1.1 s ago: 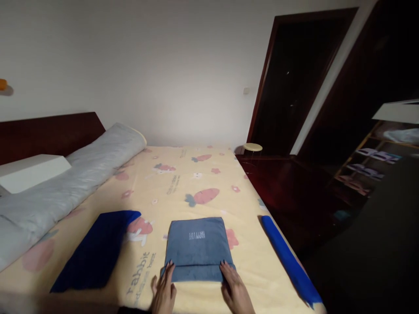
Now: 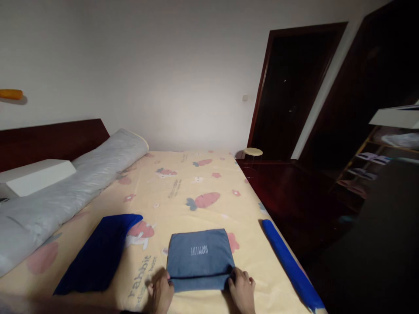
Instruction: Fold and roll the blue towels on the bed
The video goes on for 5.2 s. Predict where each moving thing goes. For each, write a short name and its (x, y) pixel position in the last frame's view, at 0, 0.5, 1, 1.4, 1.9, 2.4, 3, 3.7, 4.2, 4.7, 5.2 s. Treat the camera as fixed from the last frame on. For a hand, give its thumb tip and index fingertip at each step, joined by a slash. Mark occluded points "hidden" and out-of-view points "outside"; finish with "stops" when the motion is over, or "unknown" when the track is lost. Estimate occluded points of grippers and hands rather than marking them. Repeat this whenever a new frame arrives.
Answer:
left hand: (165, 286)/(172, 280) (190, 288)/(199, 268) (188, 280)/(191, 265) (187, 278)/(195, 260) (185, 270)/(188, 253) (182, 256)/(181, 243) (184, 249)/(183, 238) (193, 271)/(197, 260) (165, 295)/(173, 271) (165, 283)/(167, 277) (164, 276)/(167, 266)
right hand: (233, 279)/(230, 274) (230, 279)/(225, 274) (204, 285)/(199, 267) (208, 277)/(203, 262) (218, 272)/(212, 255) (213, 248)/(216, 238) (209, 243)/(211, 233) (205, 272)/(198, 257) (233, 290)/(222, 268) (235, 282)/(231, 278) (232, 274)/(233, 265)

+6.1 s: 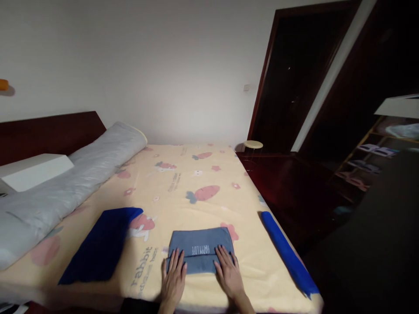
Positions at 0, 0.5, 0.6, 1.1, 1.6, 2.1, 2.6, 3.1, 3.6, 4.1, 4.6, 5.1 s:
gray-blue towel with white lettering: (200, 251) (201, 253) (200, 252) (201, 250) (202, 251) (200, 252) (201, 250) (199, 261) (199, 261) (200, 260) (199, 261) (198, 252)
left hand: (183, 267)/(183, 252) (189, 265)/(188, 251) (183, 264)/(182, 250) (198, 254)/(200, 241) (184, 245)/(184, 234) (179, 283)/(188, 267) (172, 274)/(180, 259) (170, 274)/(177, 265) (192, 283)/(198, 262) (186, 284)/(191, 258) (176, 285)/(179, 262) (177, 260)/(180, 250)
right hand: (217, 264)/(215, 250) (219, 264)/(217, 251) (227, 264)/(226, 250) (206, 253)/(202, 242) (219, 241)/(221, 233) (226, 277)/(217, 260) (228, 274)/(218, 259) (227, 273)/(219, 262) (208, 280)/(203, 261) (215, 278)/(211, 257) (227, 281)/(218, 259) (220, 251)/(216, 247)

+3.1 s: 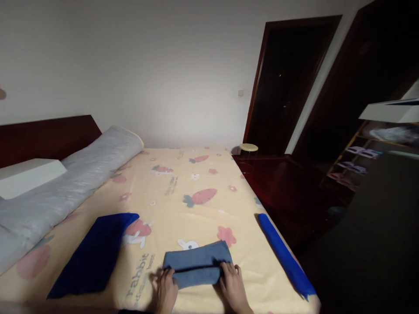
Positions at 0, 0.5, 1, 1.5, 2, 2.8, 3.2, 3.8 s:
gray-blue towel with white lettering: (197, 265) (198, 266) (198, 265) (197, 265) (196, 256) (196, 253) stops
left hand: (168, 280)/(174, 271) (190, 289)/(196, 267) (184, 290)/(189, 263) (173, 291)/(177, 267) (175, 265)/(177, 255) (191, 265)/(193, 247) (180, 266)/(183, 243) (172, 267)/(173, 246)
right hand: (225, 277)/(218, 266) (206, 285)/(201, 266) (213, 283)/(209, 261) (226, 286)/(216, 263) (218, 255)/(214, 251) (197, 262)/(192, 246) (210, 251)/(208, 238) (216, 251)/(215, 238)

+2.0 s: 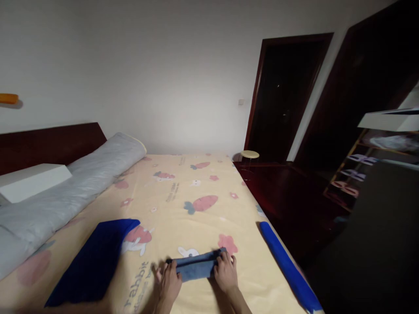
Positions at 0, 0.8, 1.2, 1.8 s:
left hand: (174, 275)/(177, 264) (191, 276)/(194, 257) (180, 276)/(183, 252) (171, 277)/(173, 255)
right hand: (218, 265)/(215, 260) (197, 272)/(193, 255) (210, 260)/(209, 247) (216, 261)/(215, 246)

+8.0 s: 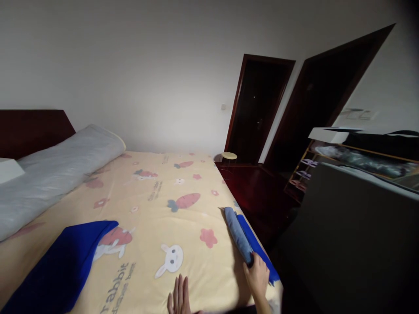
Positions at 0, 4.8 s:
gray-blue towel with white lettering: (238, 235) (246, 248)
royal blue towel: (58, 269) (165, 210)
left hand: (197, 313)/(186, 279) (76, 219)/(83, 210)
right hand: (247, 263)/(251, 255) (233, 202)/(231, 201)

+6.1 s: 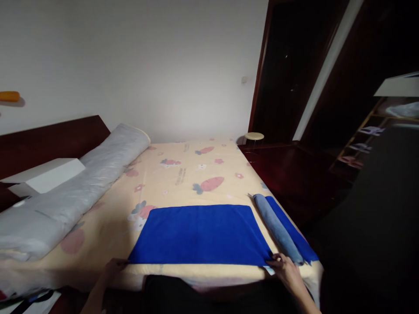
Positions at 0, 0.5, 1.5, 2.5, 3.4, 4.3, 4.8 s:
left hand: (126, 267)/(131, 265) (152, 234)/(156, 227) (143, 252)/(141, 243) (161, 240)/(159, 230) (174, 230)/(173, 221) unknown
right hand: (270, 266)/(265, 264) (244, 247)/(237, 239) (239, 251)/(245, 239) (240, 239)/(244, 228) (225, 225)/(226, 216) (241, 216)/(243, 208) (201, 218)/(199, 210)

